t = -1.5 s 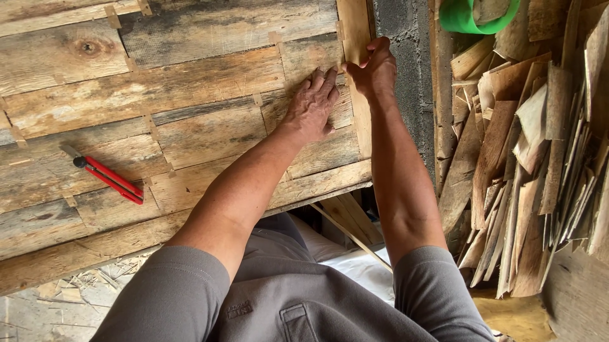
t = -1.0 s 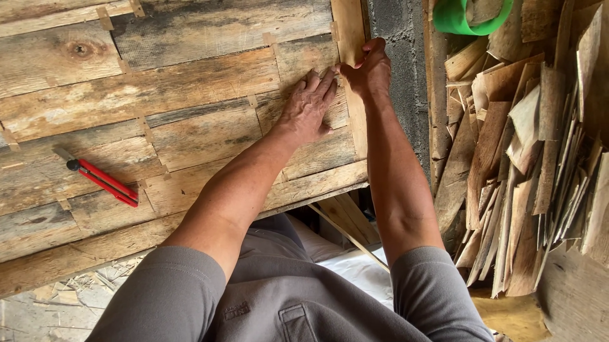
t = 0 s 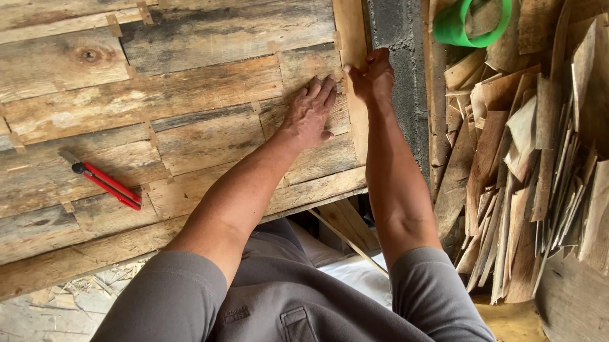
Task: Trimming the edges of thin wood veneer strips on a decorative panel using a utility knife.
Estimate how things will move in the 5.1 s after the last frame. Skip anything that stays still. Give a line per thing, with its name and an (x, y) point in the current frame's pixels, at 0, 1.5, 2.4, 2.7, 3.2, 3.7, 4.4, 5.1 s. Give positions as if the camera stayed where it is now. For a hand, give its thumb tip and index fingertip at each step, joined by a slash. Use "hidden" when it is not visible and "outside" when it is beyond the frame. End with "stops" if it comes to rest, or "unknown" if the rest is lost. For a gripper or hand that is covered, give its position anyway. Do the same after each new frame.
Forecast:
red utility knife: (105, 183) (113, 180) (196, 161) (344, 121) (363, 81) (364, 82) (342, 81) (371, 74)
left hand: (333, 140)/(334, 87) (142, 194)/(127, 196) (196, 188)/(178, 180) (195, 164)/(135, 144) (201, 166)/(125, 141) (199, 165)/(120, 139) (198, 164)/(123, 140) (197, 164)/(118, 140)
right hand: (345, 71)/(371, 60) (204, 186)/(198, 179) (190, 180)/(190, 176) (318, 111)/(322, 111) (355, 75)/(364, 74) (352, 75)/(360, 76) (332, 80)/(332, 79) (362, 71)/(369, 74)

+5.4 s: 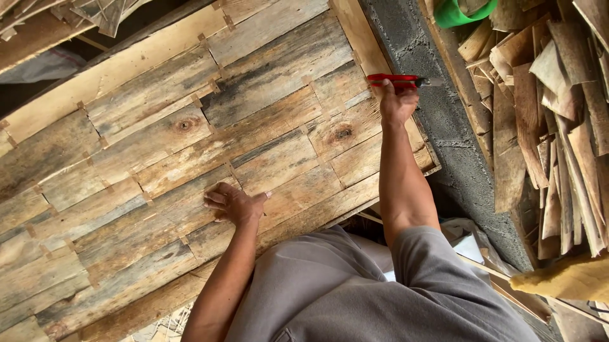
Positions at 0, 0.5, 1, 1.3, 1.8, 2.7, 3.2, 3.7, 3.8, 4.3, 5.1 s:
red utility knife: (396, 81) (393, 87) (377, 85) (386, 53) (366, 39) (366, 1) outside outside outside outside outside
left hand: (268, 190)/(210, 183) (267, 190)/(208, 182) (267, 190)/(209, 182) (269, 189)/(209, 181) (269, 190)/(216, 180) (269, 189)/(220, 178) stops
right hand: (388, 79)/(398, 79) (378, 87)/(388, 85) (367, 85)/(372, 81) (378, 55)/(385, 55) (358, 40)/(366, 40) (353, 1)/outside outside outside outside outside outside

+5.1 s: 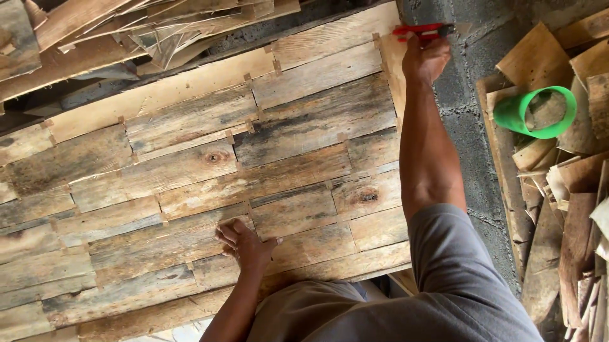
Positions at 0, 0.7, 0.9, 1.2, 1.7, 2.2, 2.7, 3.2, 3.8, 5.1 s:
red utility knife: (422, 30) (409, 57) (403, 69) (401, 75) (410, 80) (411, 113) (418, 120) (416, 116) (423, 121) (422, 167)
left hand: (281, 239)/(235, 220) (279, 241)/(233, 222) (278, 242)/(232, 223) (276, 241)/(232, 223) (276, 240)/(231, 222) (275, 239)/(228, 221) (273, 238)/(225, 221) (273, 237)/(223, 219) (274, 235)/(222, 218) (272, 232)/(215, 217)
right hand: (414, 29)/(430, 37) (402, 56)/(412, 62) (394, 66)/(399, 67) (390, 77)/(403, 83) (393, 79)/(401, 80) (403, 117)/(407, 114) (405, 122)/(412, 122) (406, 119)/(416, 119) (413, 123)/(423, 125) (413, 163)/(421, 163)

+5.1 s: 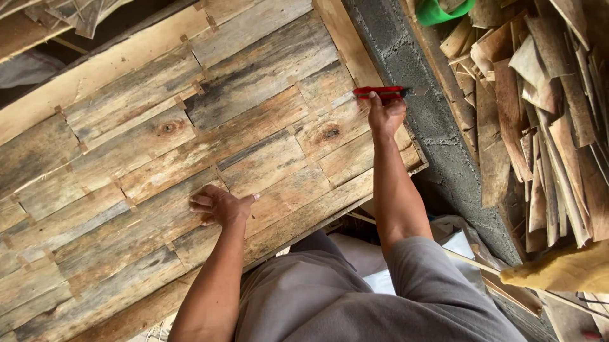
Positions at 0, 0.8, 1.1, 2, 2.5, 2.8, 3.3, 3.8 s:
red utility knife: (382, 92) (366, 93) (385, 96) (389, 85) (386, 68) (372, 77) (356, 96) (356, 97)
right hand: (373, 90)/(380, 90) (358, 92)/(360, 92) (374, 96)/(377, 95) (380, 90)/(384, 89) (375, 70)/(381, 70) (364, 77)/(368, 78) (348, 97)/(352, 96) (341, 100)/(346, 101)

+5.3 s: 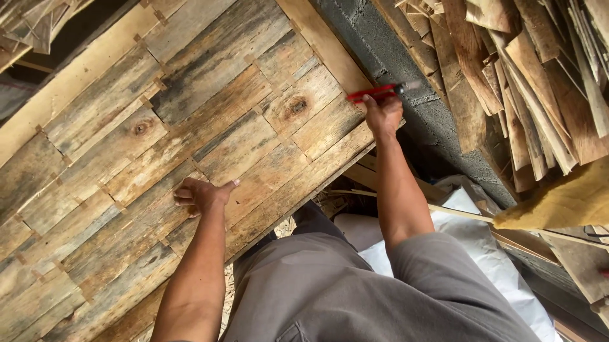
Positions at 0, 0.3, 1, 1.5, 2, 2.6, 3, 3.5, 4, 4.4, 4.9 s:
red utility knife: (377, 93) (365, 83) (405, 129) (388, 152) (332, 190) (343, 229) (346, 236) (346, 223) (349, 218) (339, 215) (283, 221)
left hand: (237, 181)/(182, 190) (238, 186)/(182, 190) (236, 186)/(186, 185) (271, 263)/(247, 231) (287, 255)/(271, 226) (257, 193)/(260, 194) (251, 191)/(252, 191) (262, 201)/(265, 201) (291, 258)/(270, 238) (302, 273)/(287, 244) (207, 334)/(211, 328)
right hand: (367, 98)/(373, 99) (358, 89)/(365, 87) (391, 125)/(404, 127) (372, 156)/(376, 155) (322, 200)/(329, 201) (330, 236)/(332, 233) (333, 242)/(336, 236) (333, 232)/(337, 227) (335, 226)/(338, 223) (325, 226)/(327, 218) (281, 238)/(278, 236)

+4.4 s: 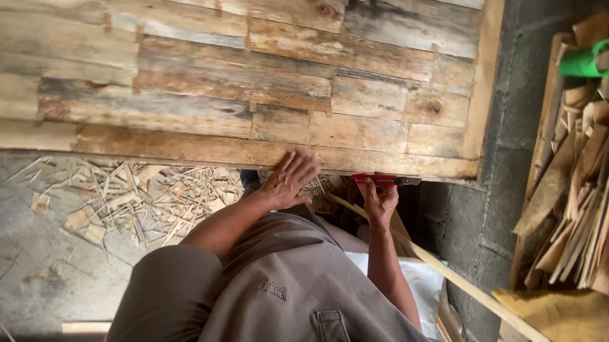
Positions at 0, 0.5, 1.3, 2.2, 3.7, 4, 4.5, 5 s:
red utility knife: (381, 180) (343, 148) (188, 97) (205, 50) (264, 76) stops
roll of brown paper tape: hidden hidden outside outside (190, 58) (210, 99) (288, 129) (412, 159)
left hand: (310, 202)/(319, 171) (192, 184)/(198, 183) outside outside (199, 116)/(211, 47) (204, 143)/(222, 107) (277, 155)/(279, 150) (386, 194)/(409, 158)
right hand: (368, 178)/(373, 174) (335, 158)/(333, 155) (188, 108)/(199, 110) (212, 63)/(217, 52) (216, 106)/(210, 32) (224, 148)/(232, 90) (283, 167)/(299, 132) (393, 195)/(424, 151)

